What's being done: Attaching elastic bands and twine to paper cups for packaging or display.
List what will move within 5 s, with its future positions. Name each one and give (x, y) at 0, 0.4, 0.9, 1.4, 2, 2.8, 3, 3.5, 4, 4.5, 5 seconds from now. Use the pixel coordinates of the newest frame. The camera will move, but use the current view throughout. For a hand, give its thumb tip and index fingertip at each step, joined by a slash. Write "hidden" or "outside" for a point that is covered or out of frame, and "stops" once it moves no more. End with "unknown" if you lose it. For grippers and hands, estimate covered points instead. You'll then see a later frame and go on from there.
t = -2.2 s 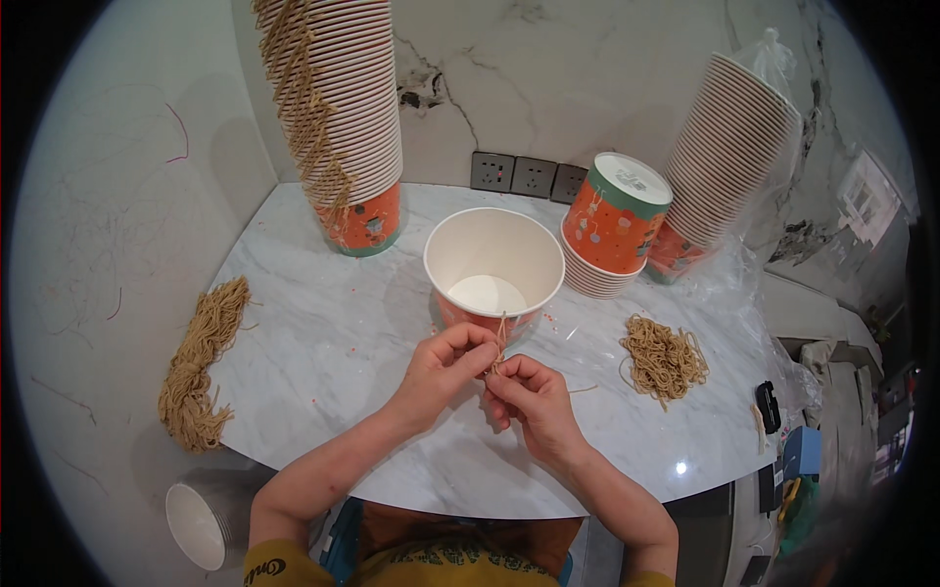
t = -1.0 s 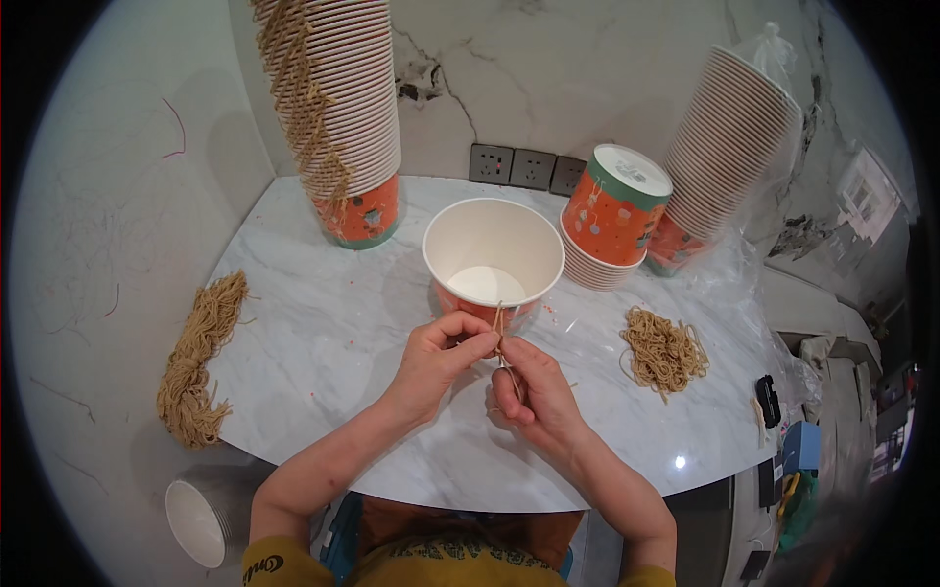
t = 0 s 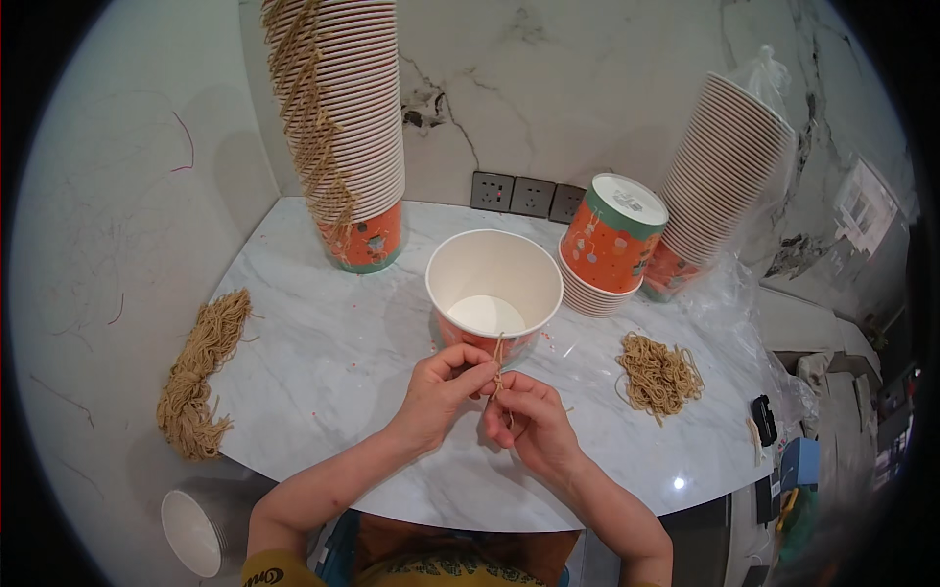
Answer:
open orange paper cup: (493, 296) (493, 296) (493, 296) (493, 296) (493, 296) (493, 296) (493, 296) (493, 296) (493, 296) (502, 305) (526, 323)
strand of twine: (496, 379) (495, 375) (498, 375) (498, 379) (492, 382) (485, 387) (484, 387) (480, 391) (479, 400) (466, 414) (448, 424)
left hand: (489, 366)/(492, 366) (487, 366)/(491, 366) (488, 368)/(493, 367) (481, 362)/(484, 363) (479, 363)/(484, 364) (480, 364)/(485, 366) (481, 365)/(486, 367) (472, 378)/(483, 375) (475, 394)/(477, 395) (487, 379)/(490, 380) (475, 367)/(474, 372)
right hand: (504, 386)/(487, 393) (498, 379)/(483, 383) (506, 374)/(494, 388) (506, 384)/(490, 391) (493, 396)/(486, 400) (477, 411)/(480, 413) (477, 415)/(478, 413) (468, 428)/(472, 419) (474, 425)/(478, 419) (465, 469)/(455, 441) (457, 481)/(436, 455)

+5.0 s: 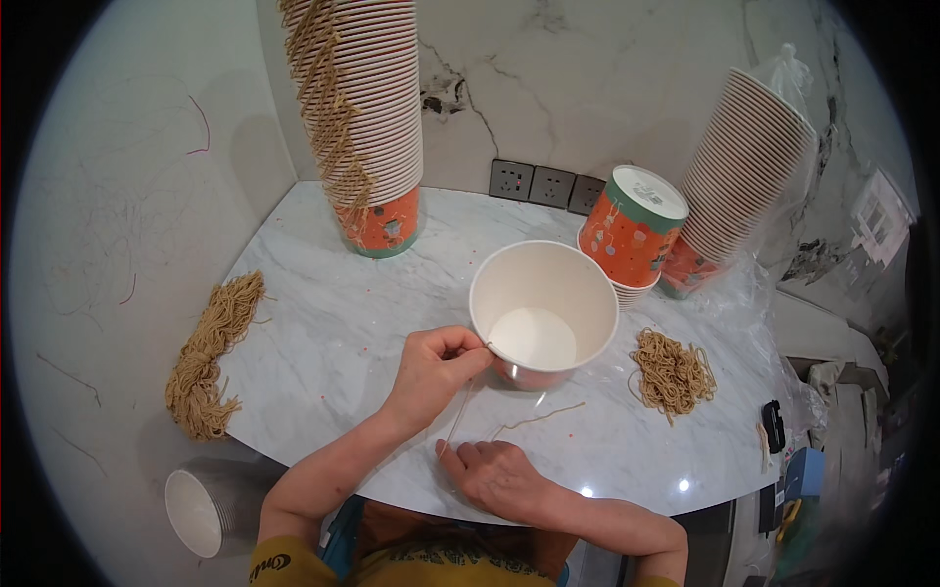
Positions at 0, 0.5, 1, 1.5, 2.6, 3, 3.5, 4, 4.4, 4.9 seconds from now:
open orange paper cup: (542, 313) (539, 302) (544, 295) (549, 305) (559, 293) (549, 288) stops
strand of twine: (458, 412) (460, 405) (539, 368) (553, 339) (564, 308) (569, 302) (586, 315) (588, 314) (588, 313) (594, 308)
left hand: (488, 355)/(486, 361) (481, 338)/(485, 334) (516, 391)/(534, 340) (524, 366)/(493, 340) (541, 348)/(525, 334) (493, 316)/(502, 306) (554, 382)/(565, 351) (550, 365)/(548, 370) (524, 340)/(521, 344) (526, 334)/(528, 333)
right hand: (464, 471)/(444, 443) (462, 467)/(448, 446) (541, 381)/(546, 365) (575, 347)/(581, 342) (584, 340)/(584, 333) (589, 331)/(578, 317) (603, 332)/(595, 296) (606, 330)/(594, 304) (605, 330)/(595, 305) (612, 325)/(602, 305)

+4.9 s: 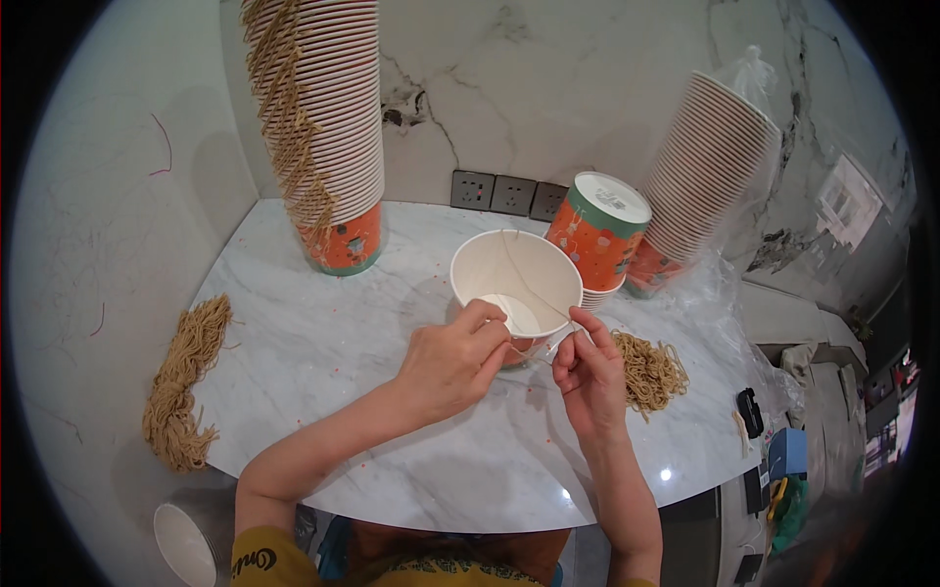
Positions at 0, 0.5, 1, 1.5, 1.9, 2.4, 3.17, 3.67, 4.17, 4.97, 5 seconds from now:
open orange paper cup: (514, 295) (514, 300) (523, 305) (511, 309) (507, 310) (513, 304) (524, 305) (517, 296) (519, 293) (507, 280) (504, 278)
strand of twine: (561, 316) (569, 309) (575, 313) (567, 309) (563, 323) (561, 320) (573, 324) (566, 312) (563, 301) (555, 278) (553, 276)
upside-down orange paper cup: (599, 230) (599, 230) (599, 230) (599, 239) (629, 285) (629, 285) (629, 285) (629, 285) (629, 285) (601, 224) (600, 221)
short stack of paper cups: (596, 298) (596, 298) (596, 298) (596, 307) (595, 353) (595, 353) (595, 353) (595, 353) (595, 353) (579, 290) (578, 287)
plastic-wrapped tall stack of cups: (705, 183) (705, 183) (705, 183) (705, 183) (705, 183) (687, 168) (571, 126) (548, 122) stops
left hand: (495, 346)/(497, 345) (490, 339)/(491, 336) (493, 345)/(490, 341) (490, 341)/(483, 338) (471, 345)/(471, 344) (467, 351)/(469, 350) (481, 353)/(485, 347) (477, 347)/(484, 339) (481, 334)/(485, 329) (478, 319)/(480, 316) (478, 318)/(479, 315)
right hand: (580, 331)/(569, 311) (582, 327)/(577, 312) (653, 255)/(666, 235) (627, 231)/(632, 230) (733, 255)/(726, 250) (679, 260)/(664, 247) (616, 237)/(588, 224) (596, 232)/(574, 215) (715, 261)/(707, 255) (594, 276)/(596, 276) (595, 272)/(597, 272)

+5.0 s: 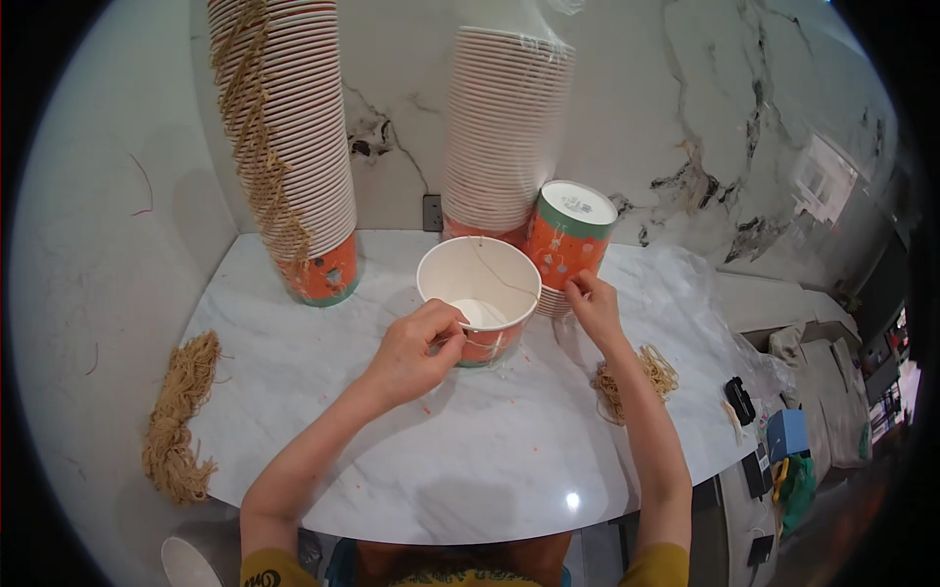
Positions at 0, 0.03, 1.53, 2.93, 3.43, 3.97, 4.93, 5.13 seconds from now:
open orange paper cup: (479, 298) (475, 296) (470, 309) (486, 309) (480, 311) (474, 310) (463, 311) (461, 311)
strand of twine: (524, 292) (522, 290) (519, 305) (537, 319) (532, 319) (530, 313) (518, 304) (517, 304)
upside-down orange paper cup: (568, 235) (568, 232) (551, 218) stops
left hand: (454, 338)/(456, 335) (453, 337)/(455, 334) (460, 364)/(459, 362) (474, 367)/(472, 364) (464, 353)/(464, 347) (474, 355)/(472, 347) (485, 358)/(483, 348) (483, 346)/(482, 349)
right hand: (567, 286)/(569, 285) (567, 282)/(569, 282) (468, 372)/(476, 348) (482, 377)/(485, 366) (496, 365)/(500, 369) (497, 359)/(499, 364) stops

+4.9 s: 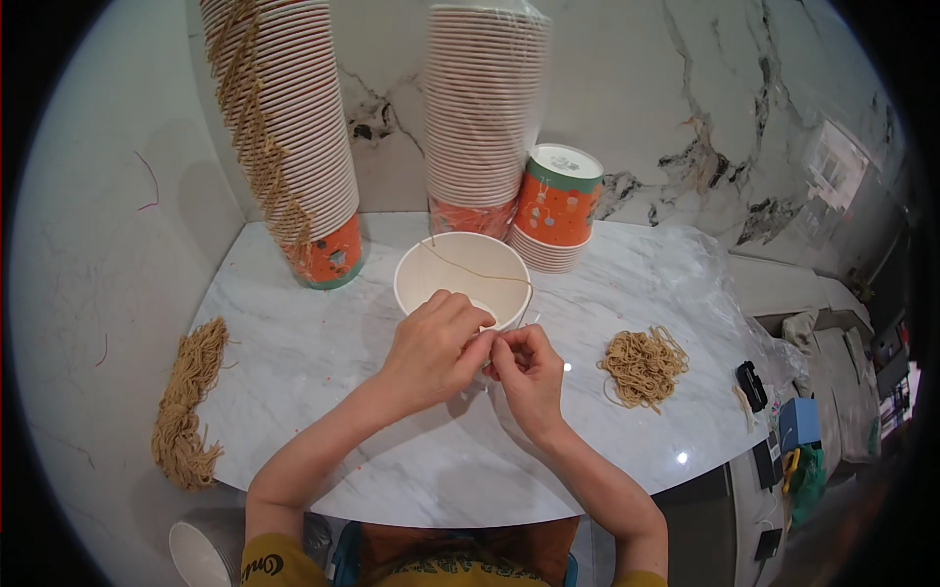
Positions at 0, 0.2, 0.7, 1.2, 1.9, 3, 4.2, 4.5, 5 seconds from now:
open orange paper cup: (463, 289) (463, 289) (462, 297) (462, 297) (473, 282) (485, 287) (481, 289) stops
strand of twine: (521, 282) (520, 282) (520, 284) (513, 279) (509, 295) (528, 292) (502, 305) (515, 302) (501, 302)
left hand: (487, 337)/(485, 326) (485, 325)/(485, 328) (486, 332)/(486, 336) (463, 312)/(461, 307) (442, 337)/(438, 334) (487, 335)/(491, 338) (461, 331)/(461, 332) (474, 344)/(472, 345) (472, 347)/(470, 347)
right hand: (496, 340)/(499, 345) (494, 338)/(497, 345) (493, 339)/(498, 344) (493, 349)/(500, 345) (488, 361)/(493, 353) (491, 355)/(492, 347) (480, 369)/(482, 353) (491, 355)/(493, 344) (482, 370)/(485, 366)

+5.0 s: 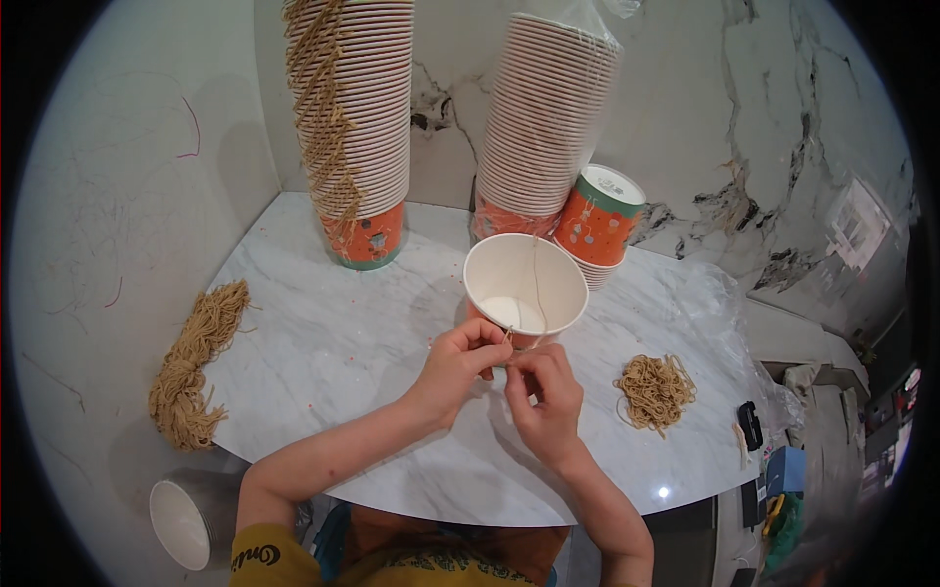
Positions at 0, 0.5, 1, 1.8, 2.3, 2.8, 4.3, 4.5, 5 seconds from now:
open orange paper cup: (524, 296) (524, 296) (519, 295) (514, 282) (514, 284) (515, 282) (509, 283) stops
strand of twine: (540, 308) (519, 310) (516, 300) (502, 293) (503, 293) (505, 292) (502, 293) (499, 302) (500, 313)
left hand: (505, 347)/(503, 347) (498, 344)/(494, 344) (480, 330)/(475, 329) (459, 345)/(464, 322) (458, 345)/(472, 326) (465, 352)/(465, 324) (460, 347)/(461, 342) (466, 350)/(466, 350) (474, 355)/(477, 358)
right hand: (512, 370)/(516, 367) (511, 368)/(515, 360) (494, 345)/(496, 339) (487, 350)/(482, 335) (489, 349)/(489, 335) (482, 340)/(490, 335) (488, 353)/(486, 336) (492, 346)/(494, 333) (491, 362)/(489, 345)

